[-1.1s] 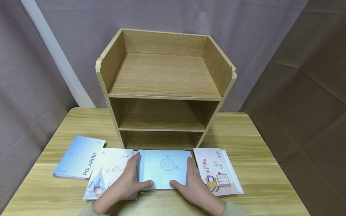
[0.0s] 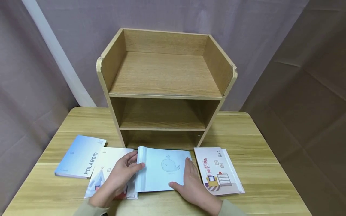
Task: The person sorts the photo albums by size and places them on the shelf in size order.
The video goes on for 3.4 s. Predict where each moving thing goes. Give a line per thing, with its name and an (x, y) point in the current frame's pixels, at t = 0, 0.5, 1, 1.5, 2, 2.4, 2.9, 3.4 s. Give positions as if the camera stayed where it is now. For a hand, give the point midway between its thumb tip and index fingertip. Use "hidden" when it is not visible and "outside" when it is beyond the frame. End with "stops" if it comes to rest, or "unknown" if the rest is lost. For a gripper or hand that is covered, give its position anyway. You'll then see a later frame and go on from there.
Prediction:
light blue whale photo album: (163, 170) (162, 171) (158, 171) (156, 166) (158, 164) (161, 156) (166, 140) (170, 122)
left hand: (149, 157) (150, 160) (145, 156) (140, 153) (139, 150) (138, 146) (139, 143) (140, 134)
right hand: (185, 169) (185, 168) (189, 162) (190, 160) (188, 161) (193, 154) (200, 141) (206, 129)

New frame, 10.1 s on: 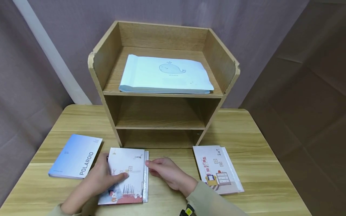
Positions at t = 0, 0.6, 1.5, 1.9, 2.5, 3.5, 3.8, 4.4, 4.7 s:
white photo album with tent illustration: (126, 175) (139, 172) (153, 158) (156, 152) (154, 153) (147, 140) (142, 133) (141, 131) (141, 129)
left hand: (126, 162) (135, 159) (145, 156) (151, 161) (151, 162) (144, 151) (139, 145) (135, 141) (129, 134)
right hand: (152, 164) (160, 161) (173, 147) (177, 142) (175, 141) (169, 149) (169, 146) (170, 144) (169, 142)

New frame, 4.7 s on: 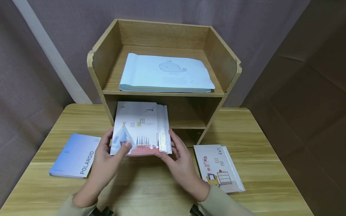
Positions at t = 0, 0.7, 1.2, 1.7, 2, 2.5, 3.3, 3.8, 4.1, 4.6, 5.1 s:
white photo album with tent illustration: (141, 128) (140, 124) (138, 120) (139, 116) (139, 114) (140, 110) stops
left hand: (130, 134) (128, 135) (126, 132) (126, 129) (125, 127) (126, 121) (121, 126) (131, 138) (150, 147) (175, 161) (192, 165)
right hand: (170, 141) (165, 141) (163, 137) (162, 133) (162, 130) (162, 124) (166, 125) (181, 141) (193, 146) (211, 152) (228, 155)

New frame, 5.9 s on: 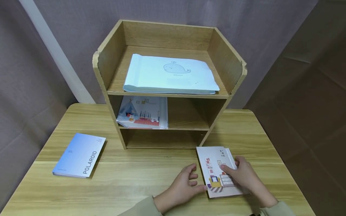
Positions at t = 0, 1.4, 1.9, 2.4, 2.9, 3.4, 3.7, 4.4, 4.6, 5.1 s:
white photo album with furniture illustration: (220, 171) (201, 166) (191, 156) (186, 148) (183, 145) (181, 135) (177, 127) (180, 125) (182, 124) (186, 121)
left hand: (207, 174) (190, 170) (184, 165) (181, 159) (179, 155) (176, 146) (174, 139) (177, 137) (179, 141) (180, 140)
right hand: (234, 161) (217, 156) (210, 147) (205, 139) (202, 137) (200, 144) (197, 148) (199, 146) (201, 145) (207, 140)

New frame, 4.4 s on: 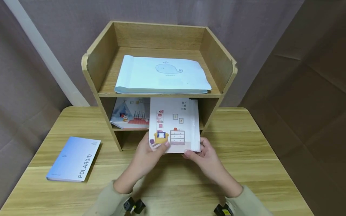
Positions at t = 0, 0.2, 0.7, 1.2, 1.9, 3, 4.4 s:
white photo album with furniture illustration: (174, 125) (176, 124) (180, 121) (180, 119) (179, 115) (178, 111) (177, 109)
left hand: (172, 137) (174, 141) (175, 140) (174, 138) (175, 139) (175, 130) (141, 157)
right hand: (194, 146) (196, 144) (202, 139) (201, 138) (195, 137) (192, 130) (161, 154)

